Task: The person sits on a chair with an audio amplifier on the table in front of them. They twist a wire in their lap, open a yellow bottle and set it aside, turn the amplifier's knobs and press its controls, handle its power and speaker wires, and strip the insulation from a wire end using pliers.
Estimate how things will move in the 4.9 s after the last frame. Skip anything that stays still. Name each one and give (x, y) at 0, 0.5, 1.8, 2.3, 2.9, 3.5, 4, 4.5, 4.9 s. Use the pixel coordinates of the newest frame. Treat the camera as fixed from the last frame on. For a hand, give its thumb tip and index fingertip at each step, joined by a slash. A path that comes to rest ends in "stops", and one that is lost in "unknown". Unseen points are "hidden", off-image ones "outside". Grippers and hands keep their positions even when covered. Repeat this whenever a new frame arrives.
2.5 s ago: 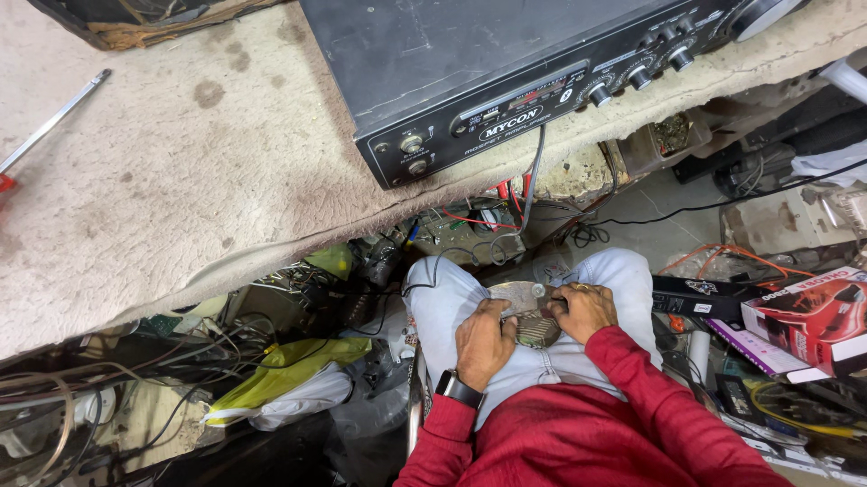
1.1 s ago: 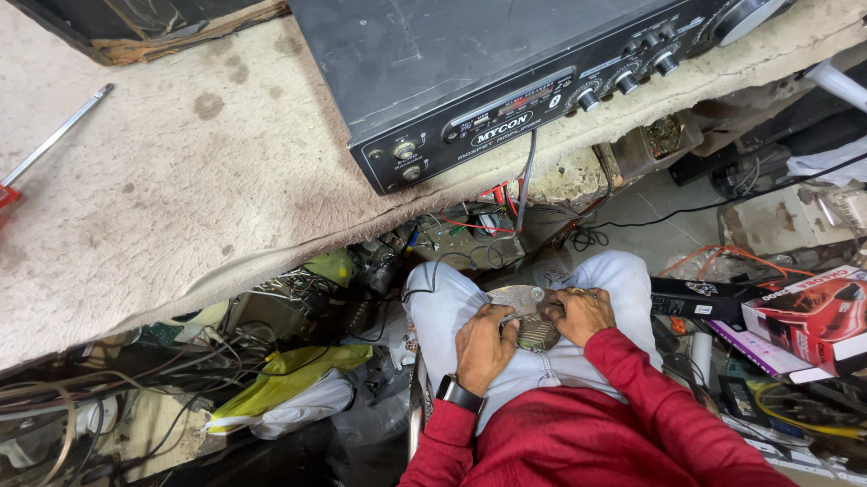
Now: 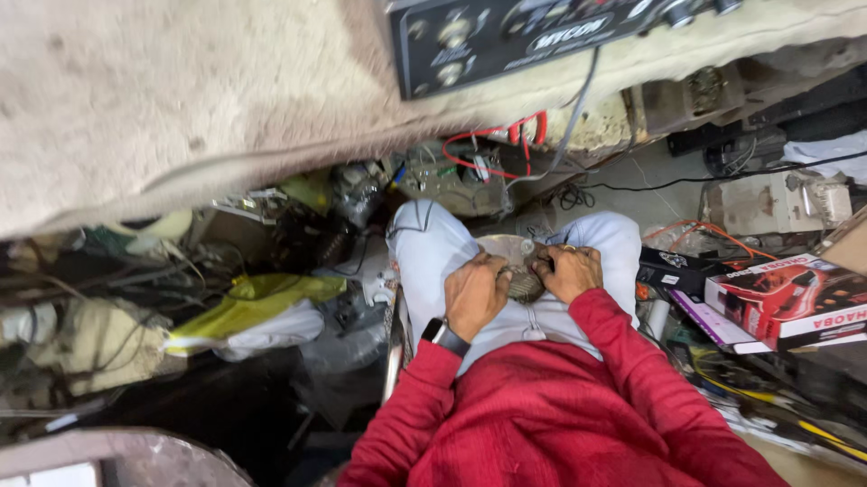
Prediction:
yellow bottle: hidden hidden hidden (518, 149) (569, 190) (618, 275) (552, 286) (545, 276) (539, 258)
thin black wire: (423, 229) (410, 232) (402, 225) (413, 226) (419, 228) stops
left hand: (507, 274)/(506, 264) (521, 275)/(519, 265) (492, 259)/(477, 239) (486, 250)/(473, 240) (485, 253)/(472, 241) (497, 269)/(475, 217) (541, 305)/(529, 242) (537, 306)/(536, 255) (540, 302)/(534, 248)
right hand: (537, 267)/(547, 256) (537, 264)/(538, 249) (494, 71)/(483, 84) (531, 120)/(505, 124) (607, 244)/(605, 227) (690, 312)/(685, 276) (562, 328)/(574, 262) (523, 300)/(528, 257) (516, 275)/(523, 243)

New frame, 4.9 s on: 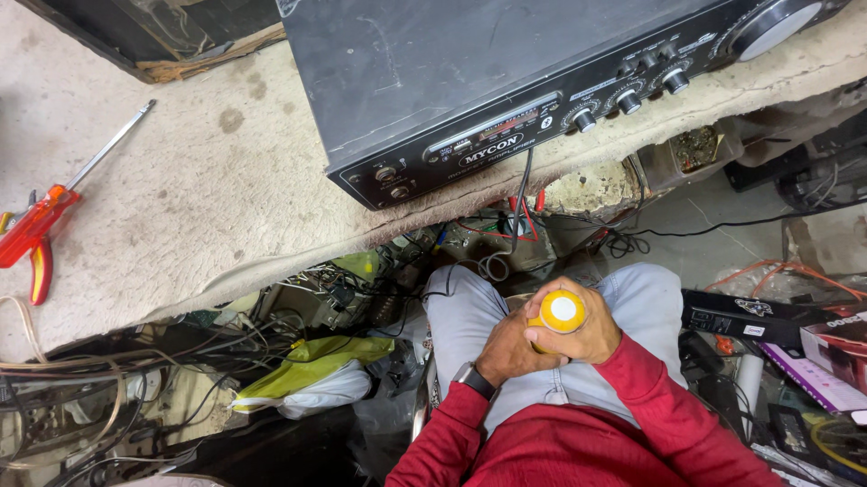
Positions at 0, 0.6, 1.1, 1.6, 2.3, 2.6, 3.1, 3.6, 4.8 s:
yellow bottle: (558, 317) (560, 315) (561, 315) (562, 316) (563, 315) (563, 315) (564, 316) (567, 318) (697, 267)
left hand: (566, 362)/(557, 306) (565, 362)/(557, 305) (566, 363)/(559, 307) (565, 363)/(558, 307) (565, 363)/(556, 305) (565, 363)/(556, 307) (565, 363)/(555, 305) (566, 362)/(557, 307) (550, 327)/(537, 290)
right hand: (533, 335)/(539, 303) (534, 332)/(540, 301) (535, 331)/(543, 301) (536, 332)/(543, 300) (535, 330)/(544, 299) (535, 330)/(544, 299) (536, 330)/(545, 299) (536, 334)/(547, 302) (770, 338)/(786, 313)

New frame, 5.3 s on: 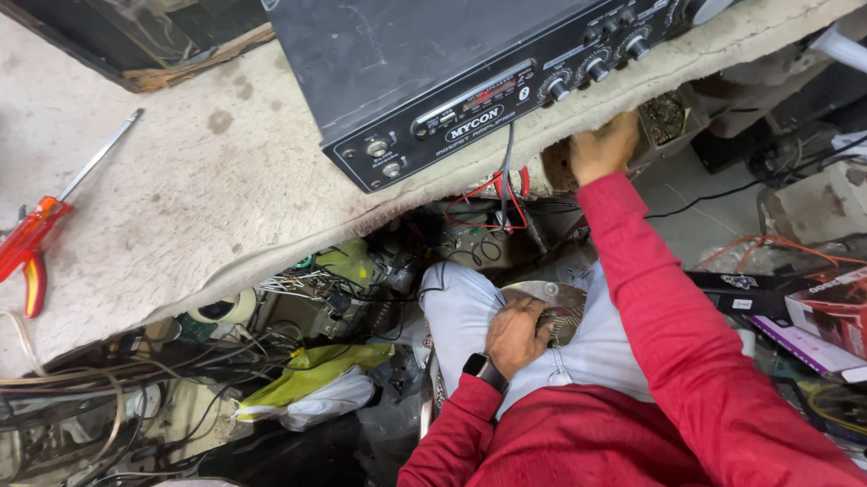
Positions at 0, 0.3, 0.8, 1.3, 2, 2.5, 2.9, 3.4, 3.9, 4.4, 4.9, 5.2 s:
large grey amplifier knob: (709, 7) (709, 7) (709, 7) outside outside outside outside outside outside (700, 1) outside outside
right hand: (572, 108)/(605, 75) (559, 102)/(583, 57) (720, 113)/(762, 97) (700, 17)/outside (696, 14)/outside outside/(732, 17) outside/(731, 3) outside/(731, 24) (712, 7)/(731, 20) outside/(712, 30) outside/(725, 43) (700, 10)/(719, 30)

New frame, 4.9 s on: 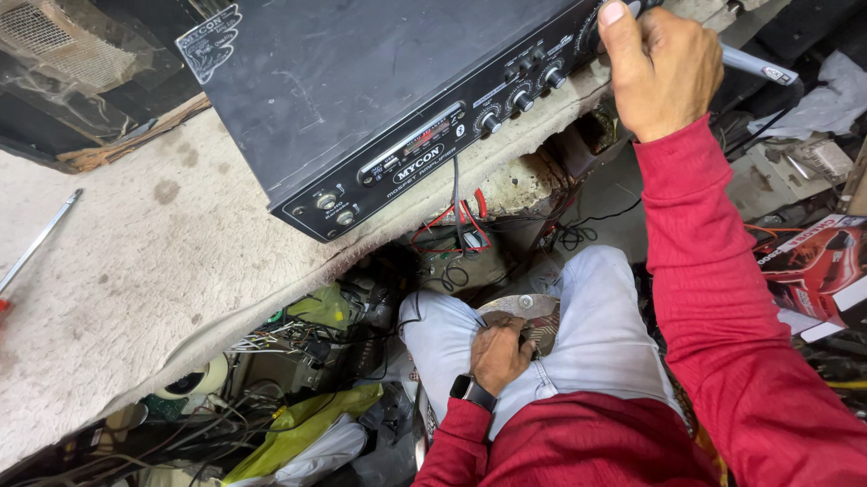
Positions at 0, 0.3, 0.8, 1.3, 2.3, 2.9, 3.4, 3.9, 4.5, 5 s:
large grey amplifier knob: (620, 16) (617, 18) (610, 28) (610, 28) (617, 22) (608, 28) (609, 22) (616, 18) (613, 21) (611, 25)
right hand: (612, 21)/(633, 62) (604, 38)/(625, 52) (543, 105)/(572, 93) (518, 107)/(538, 107) (609, 39)/(634, 7) (597, 59)/(628, 9) (592, 63)/outside (596, 55)/(638, 2) (593, 57)/outside (598, 69)/outside

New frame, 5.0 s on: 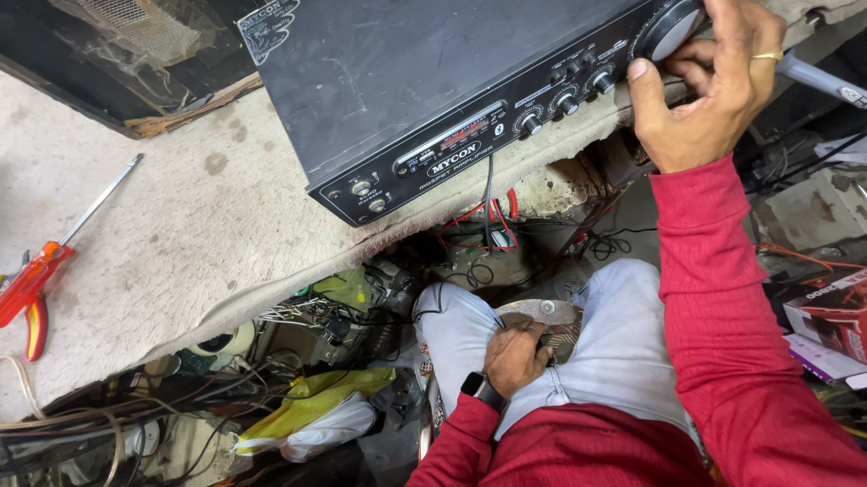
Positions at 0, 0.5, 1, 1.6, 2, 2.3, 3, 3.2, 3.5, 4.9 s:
right hand: (652, 76)/outside (645, 49)/(690, 19) (663, 21)/(690, 40) (657, 39)/(698, 19) (657, 39)/(695, 22) (649, 64)/(697, 7) (650, 39)/(709, 8) (654, 65)/(707, 51) (597, 92)/(624, 88) (599, 80)/(623, 87)

